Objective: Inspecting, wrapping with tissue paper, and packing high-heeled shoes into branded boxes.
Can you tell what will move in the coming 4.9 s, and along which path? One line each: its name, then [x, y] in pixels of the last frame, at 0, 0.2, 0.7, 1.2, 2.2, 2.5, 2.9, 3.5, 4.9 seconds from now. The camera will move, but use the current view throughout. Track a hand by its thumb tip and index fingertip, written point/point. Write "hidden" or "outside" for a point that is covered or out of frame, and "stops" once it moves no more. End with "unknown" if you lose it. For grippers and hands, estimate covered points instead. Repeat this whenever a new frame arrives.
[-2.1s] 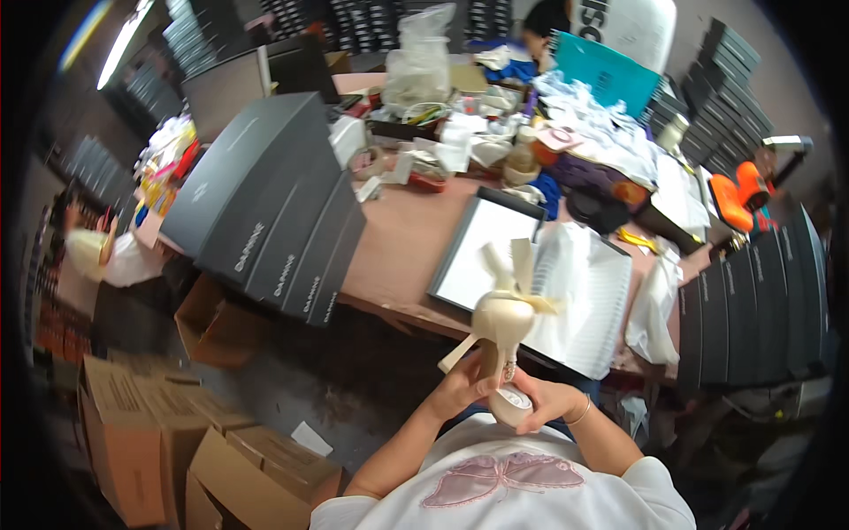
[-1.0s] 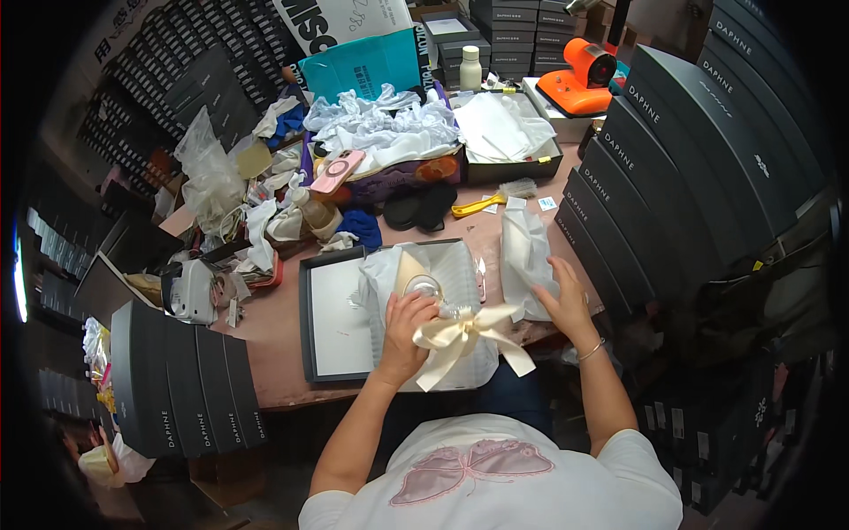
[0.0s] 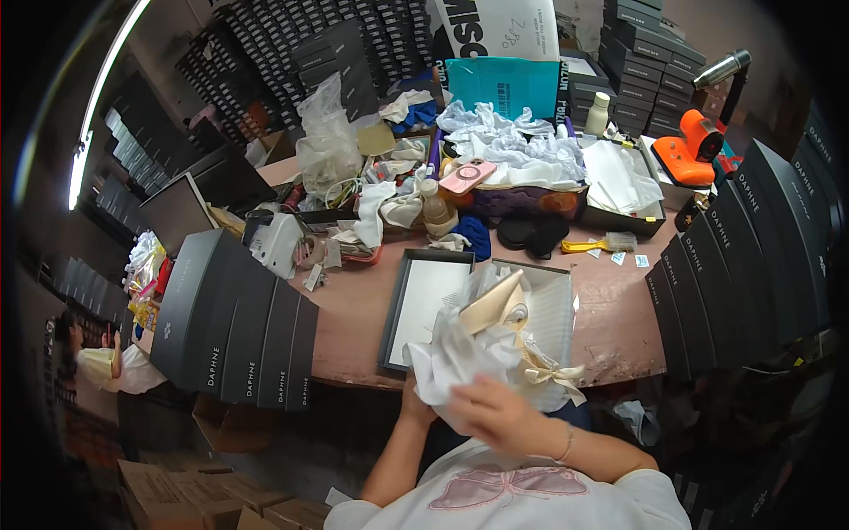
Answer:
cream satin high heel with bow: [484, 311] [475, 358] [531, 296] [522, 346] [484, 390] [479, 389] [482, 394] [467, 374] [472, 392]
white tissue shoe bag: [458, 355] [448, 375] [411, 277] [433, 287] stops
white toe stuffing wad: hidden hidden [542, 304] [537, 346] [476, 367] [521, 318] [520, 334] stops
left hand: [421, 356]/[441, 341] [405, 350]/[429, 341] [372, 291]/[368, 276] [435, 314]/[421, 285] [449, 368]/[490, 363] [446, 367]/[488, 367] [443, 370]/[474, 359] [440, 362]/[467, 351] [440, 355]/[458, 344]
right hand: [470, 425]/[453, 402] [515, 386]/[499, 340] [564, 315]/[565, 302] [569, 342]/[554, 326] [487, 373]/[492, 367] [520, 350]/[528, 340] [488, 387]/[488, 380] [436, 369]/[454, 361] [460, 426]/[453, 390]

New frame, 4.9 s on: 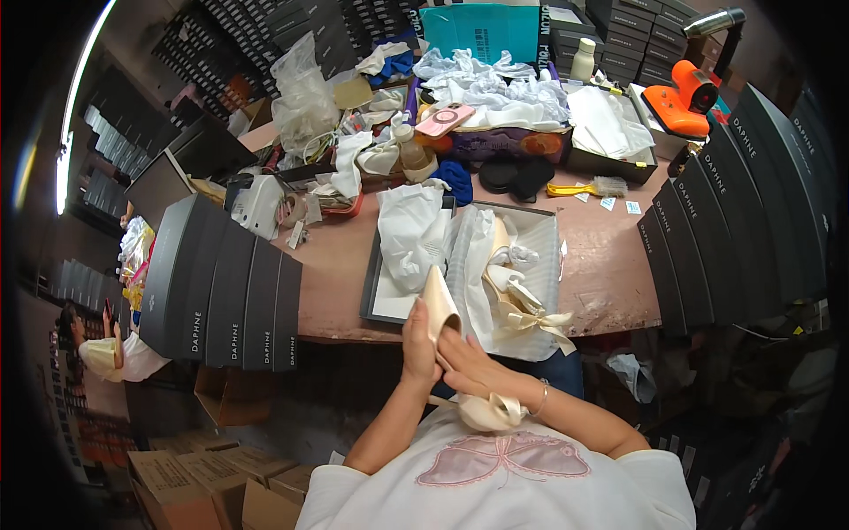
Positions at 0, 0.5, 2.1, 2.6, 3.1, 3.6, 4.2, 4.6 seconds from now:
cream satin high heel with bow: [454, 342] [456, 361] [452, 354] [475, 340] [459, 329] [482, 344] [482, 315] [607, 293]
white toe stuffing wad: [504, 280] [506, 280] [502, 277] [469, 308] [452, 305] [478, 318] [547, 286] [598, 259]
left hand: [417, 303]/[438, 293] [414, 324]/[456, 311] [452, 341]/[471, 337] [450, 322]/[478, 316] [440, 310]/[470, 312] [461, 324]/[499, 337] [457, 290]/[513, 291] [498, 312]/[512, 285]
right hand: [441, 378]/[435, 341] [517, 297]/[521, 273] [515, 283]/[503, 269] [470, 315]/[462, 286] [513, 282]/[515, 267] [481, 318]/[497, 274] [542, 337]/[553, 293] [597, 317]/[602, 291]

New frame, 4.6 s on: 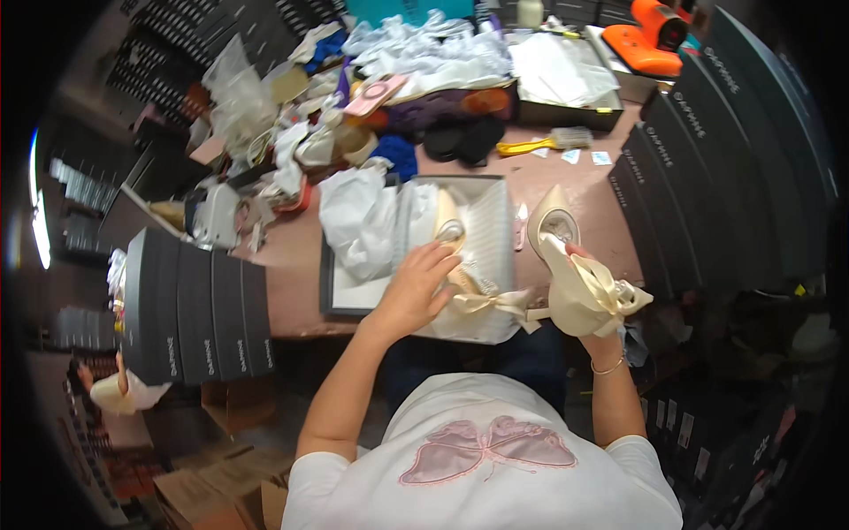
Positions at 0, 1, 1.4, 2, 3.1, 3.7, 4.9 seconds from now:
cream satin high heel with bow: [454, 258] [406, 257] [396, 283] [411, 310] [416, 317] [384, 325] [463, 262]
cream satin high heel with bow: [568, 265] [487, 245] [470, 266] [488, 290] [563, 245] stops
white tissue shoe bag: [359, 219] [359, 219] [359, 219] [359, 219] [359, 219] [359, 219] [330, 193]
left hand: [450, 294]/[462, 262] [407, 306]/[418, 284] [399, 325]/[407, 306] [378, 277]/[425, 277] [364, 314]/[328, 281] [315, 305]/[346, 276] [323, 173]/[323, 188]
right hand: [559, 293]/[562, 263] [485, 318]/[478, 302] [463, 332]/[459, 318] [500, 262]/[469, 276] [477, 291]/[473, 266] [445, 394]/[433, 334] [482, 329]/[472, 273]

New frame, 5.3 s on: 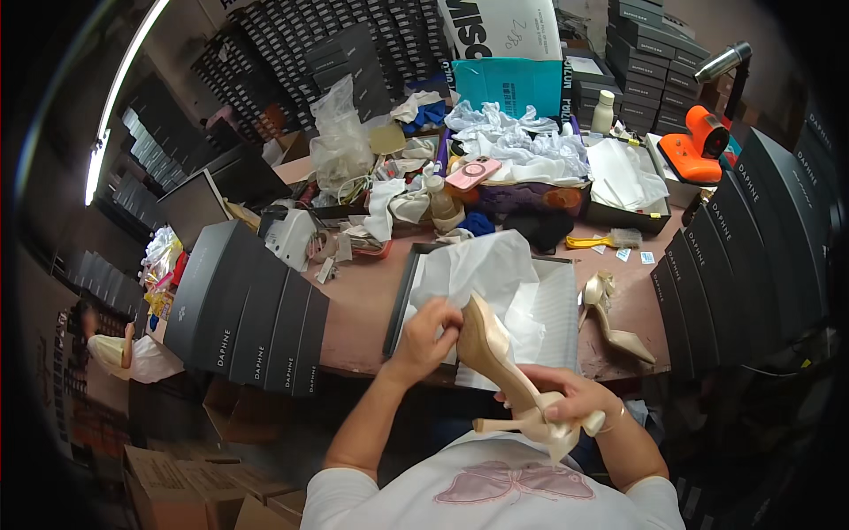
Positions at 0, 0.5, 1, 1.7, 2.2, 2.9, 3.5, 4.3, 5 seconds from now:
cream satin high heel with bow: [508, 374] [492, 378] [484, 375] [469, 366] [412, 352] [408, 386] [546, 348] [518, 323] [531, 365]
white tissue shoe bag: [475, 276] [463, 310] [453, 314] [438, 348] [412, 350] [406, 386] [553, 345] [507, 333] [521, 372]
white tissue shoe bag: [525, 325] [525, 325] [525, 325] [525, 325] [525, 325] [525, 325] [525, 325] [499, 282] [521, 293]
left hand: [448, 324]/[450, 318] [431, 352]/[431, 335] [442, 381]/[449, 368] [463, 413]/[476, 403] [366, 341]/[365, 334] [361, 389]/[403, 388] [503, 364]/[476, 312] [501, 281]/[493, 279] [482, 315]/[475, 316]
right hand: [546, 412]/[505, 370] [535, 390]/[487, 369] [488, 378]/[471, 343] [482, 357]/[461, 343] [472, 369]/[476, 347] [390, 379]/[400, 379] [557, 365]/[556, 339] [512, 352]/[523, 347] [602, 326]/[610, 317]

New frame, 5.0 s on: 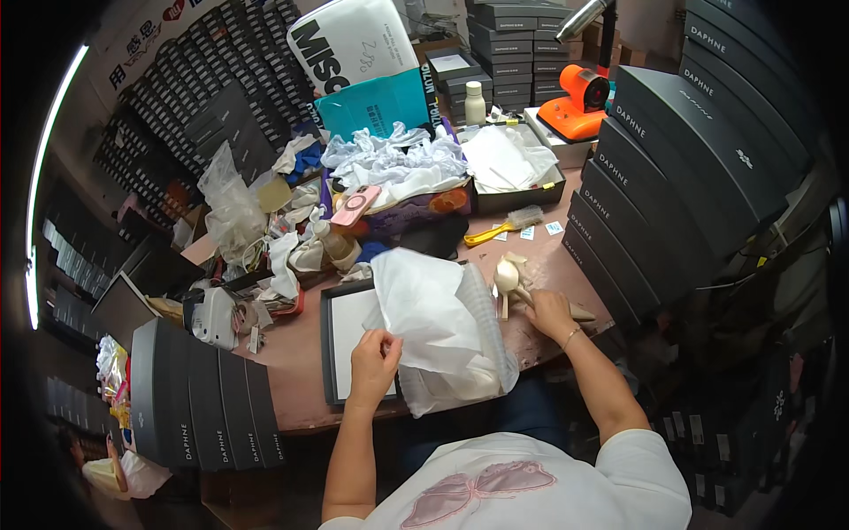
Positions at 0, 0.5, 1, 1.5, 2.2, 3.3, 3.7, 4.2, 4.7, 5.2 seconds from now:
cream satin high heel with bow: [458, 368] [458, 368] [458, 368] [458, 368] hidden [438, 342] [438, 346] [438, 346] hidden hidden
cream satin high heel with bow: [539, 299] [540, 293] [529, 306] [469, 343] [444, 347] [534, 297] [534, 297] [547, 302] [478, 323] [436, 376]
white tissue shoe bag: [451, 378] [451, 378] [451, 378] [451, 378] hidden [437, 351] [439, 352] [439, 352] hidden hidden
white tissue shoe bag: [424, 309] [399, 319] [394, 318] [395, 330] [429, 318] [536, 292] [536, 292] [547, 289] [477, 316] [432, 374]
ribbed white foam sheet: [488, 338] [488, 338] [488, 338] [488, 338] [488, 338] [386, 360] [410, 350] [442, 340] [400, 347] [400, 347]
left hand: [394, 342]/[388, 345] [400, 366]/[403, 354] [383, 343]/[387, 328] [393, 386]/[382, 365] [471, 393]/[476, 378] [388, 403]/[390, 403] [430, 390]/[414, 371] [469, 373]/[452, 335] [444, 345]/[457, 332] [390, 363]/[358, 326]
right hand: [524, 309]/[529, 297] [566, 302]/[565, 284] [579, 321]/[563, 309] [521, 322]/[486, 328] [469, 373]/[457, 347] [443, 371]/[458, 362] [460, 353]/[451, 327] [558, 275]/[550, 262] [482, 370]/[457, 368] [482, 407]/[464, 359]

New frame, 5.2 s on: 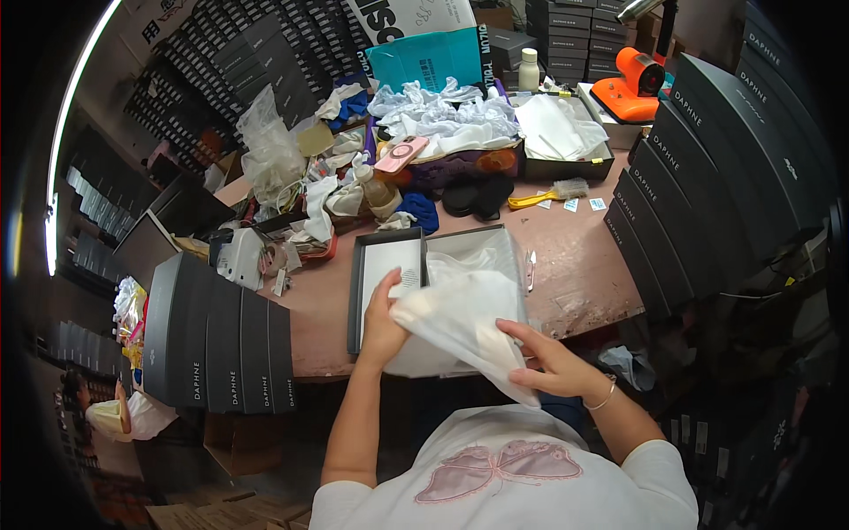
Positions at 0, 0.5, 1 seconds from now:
cream satin high heel with bow: [471, 331] [488, 304] [489, 304]
white tissue shoe bag: [467, 329] [488, 302] [489, 302]
ribbed white foam sheet: [478, 265] [478, 265] [460, 294]
left hand: [425, 313]/[397, 271] [500, 308]/[466, 284] [509, 302]/[473, 278]
right hand: [516, 369]/[504, 317] [539, 325]/[545, 324] [530, 332]/[530, 327]

